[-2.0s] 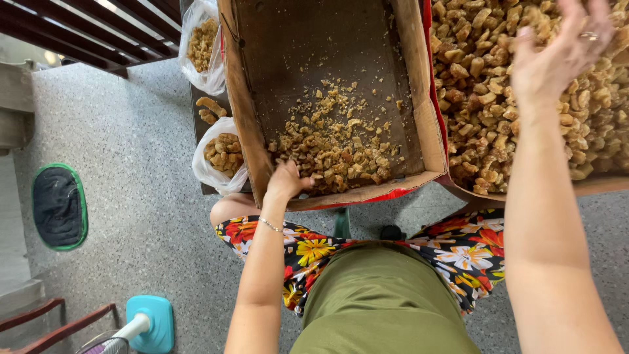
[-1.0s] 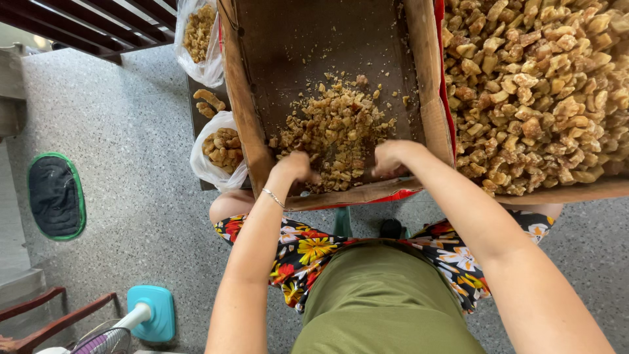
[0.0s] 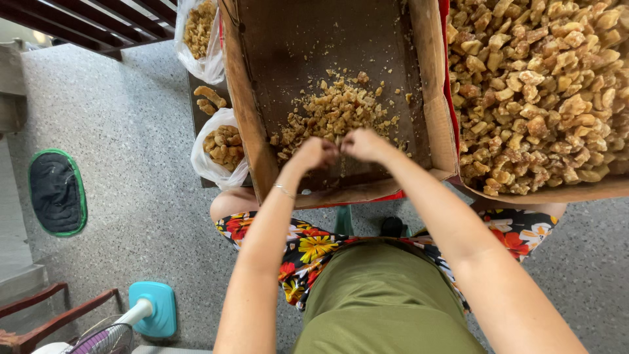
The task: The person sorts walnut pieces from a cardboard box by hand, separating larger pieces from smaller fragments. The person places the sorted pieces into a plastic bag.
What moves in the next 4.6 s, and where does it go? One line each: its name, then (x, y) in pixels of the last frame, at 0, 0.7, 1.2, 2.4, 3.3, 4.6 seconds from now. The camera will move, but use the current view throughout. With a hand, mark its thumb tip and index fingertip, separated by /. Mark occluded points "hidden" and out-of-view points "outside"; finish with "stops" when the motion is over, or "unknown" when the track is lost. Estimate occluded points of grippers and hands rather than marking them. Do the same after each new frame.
pile of small walnut fragments: (332, 116) (336, 109) (346, 108) stops
left hand: (334, 154)/(336, 154) (311, 143)/(290, 101) (312, 171)/(304, 167) (340, 109)/(345, 95) (343, 118)/(350, 105) (331, 125)/(324, 114)
right hand: (344, 149)/(344, 150) (336, 141)/(333, 139) (322, 184)/(327, 179) (383, 105)/(372, 107) (397, 100)/(381, 105) (396, 103)/(375, 103)

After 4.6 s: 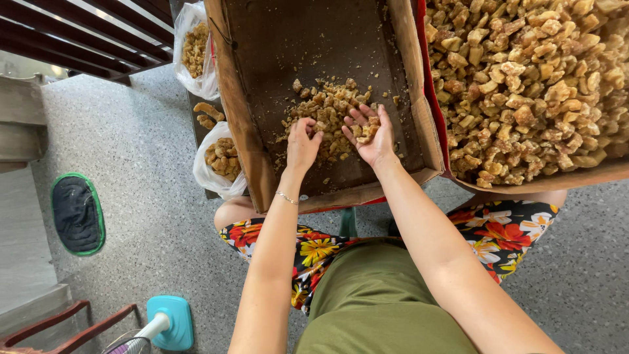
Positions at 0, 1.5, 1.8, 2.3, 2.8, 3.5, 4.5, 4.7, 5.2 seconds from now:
handful of larger walnut pieces: (367, 129) (350, 137) (359, 134) (365, 134) (359, 130) (356, 131) hidden hidden hidden
left hand: (321, 133)/(314, 122) (335, 112)/(337, 111) (324, 115)/(323, 111) (327, 103)/(337, 96) (308, 102)/(312, 101) (296, 128)/(294, 114) (328, 134)/(329, 128) (336, 114)/(341, 102) (330, 119)/(329, 105)
right hand: (382, 107)/(362, 108) (361, 105)/(341, 111) (366, 110)/(355, 113) (376, 113)/(365, 118) (375, 106)/(354, 107) (362, 109)/(353, 109) (379, 105)/(374, 100) (369, 117)/(367, 105) (366, 124)/(365, 112)

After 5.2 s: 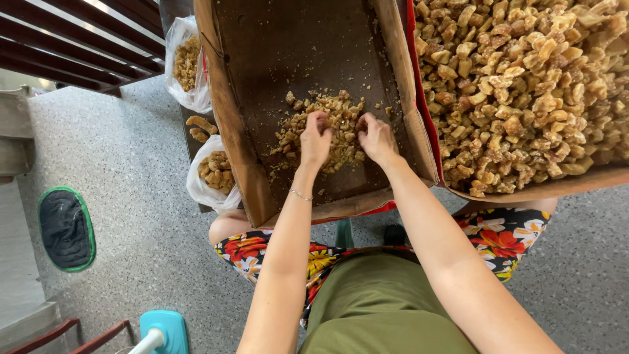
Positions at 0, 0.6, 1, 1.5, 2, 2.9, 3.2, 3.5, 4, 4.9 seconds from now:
handful of larger walnut pieces: hidden (376, 110) (372, 113) (391, 111) (386, 114) (385, 115) (373, 118) (364, 124) (382, 120) (383, 118)
left hand: (328, 131)/(326, 117) (342, 138)/(345, 132) (352, 115)/(351, 98) (363, 135)/(369, 118) (329, 125)/(328, 113) (344, 147)/(349, 135) (325, 143)/(326, 130) (353, 135)/(352, 116) (300, 134)/(301, 123) (348, 135)/(327, 106)
right hand: (363, 135)/(362, 123) (382, 108)/(374, 102) (391, 91)/(370, 100) (406, 88)/(389, 87) (398, 89)/(377, 92) (393, 95)/(383, 96) (390, 92)/(369, 97) (380, 97)/(358, 105) (386, 103)/(379, 101) (390, 100)/(381, 97)

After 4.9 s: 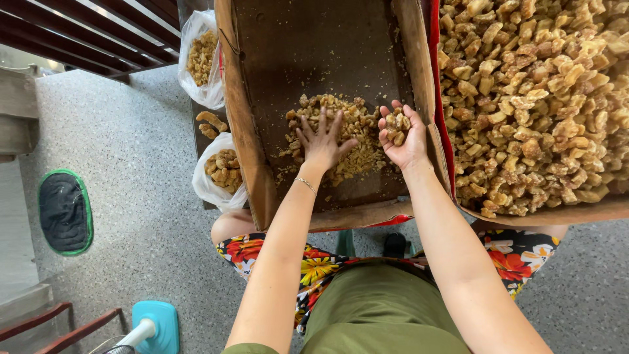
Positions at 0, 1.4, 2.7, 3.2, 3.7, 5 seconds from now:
handful of larger walnut pieces: (397, 126) (393, 125) (395, 125) (396, 125) (396, 126) (608, 69)
left hand: (360, 140)/(341, 108) (305, 94)/(299, 92) (355, 102)/(358, 100) (360, 122)/(348, 105) (338, 125)/(337, 110) (317, 159)/(319, 151)
right hand: (406, 108)/(396, 104) (403, 104)/(391, 101) (411, 105)/(397, 103) (411, 104)/(398, 103) (411, 104)/(399, 102) outside

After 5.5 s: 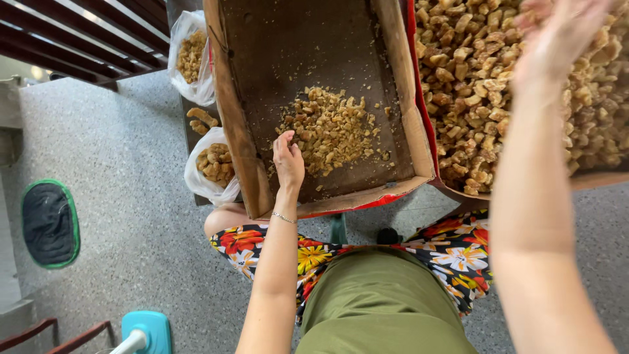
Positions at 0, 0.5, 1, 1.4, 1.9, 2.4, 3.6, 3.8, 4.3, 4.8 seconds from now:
left hand: (294, 146)/(291, 133) (301, 144)/(295, 129) (306, 130)/(309, 112) (293, 119)/(297, 104) (286, 117)/(284, 114) (307, 104)/(314, 94) (296, 115)/(303, 97) (294, 117)/(304, 99) (295, 112)/(304, 102) (316, 115)/(319, 98)

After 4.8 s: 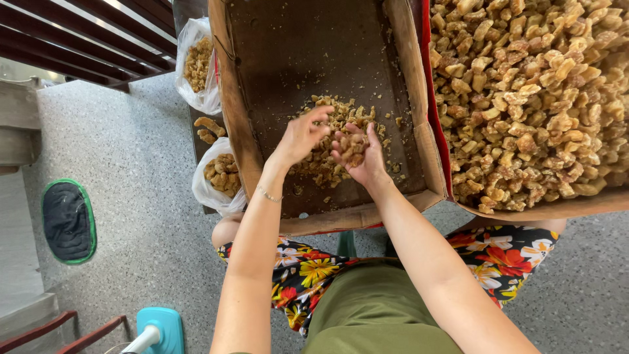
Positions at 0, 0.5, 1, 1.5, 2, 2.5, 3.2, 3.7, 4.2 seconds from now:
handful of larger walnut pieces: (354, 148) (362, 150) (339, 156) (339, 157) (336, 177) (339, 179) (344, 152) (348, 157) (557, 64)
left hand: (323, 128)/(327, 109) (311, 123)/(313, 118) (308, 107)/(313, 98) (330, 141)/(332, 128) (348, 114)/(351, 108) (356, 122)/(363, 112) (337, 129)/(336, 125) (318, 158)/(321, 139) (279, 169)/(277, 158)
right hand: (374, 126)/(350, 127) (376, 128)/(364, 134) (349, 131)/(330, 136) (344, 136)/(330, 146) (324, 158)/(321, 168) (326, 155)/(321, 165) (353, 128)/(334, 133) (353, 130)/(339, 138) (595, 21)/(583, 23)

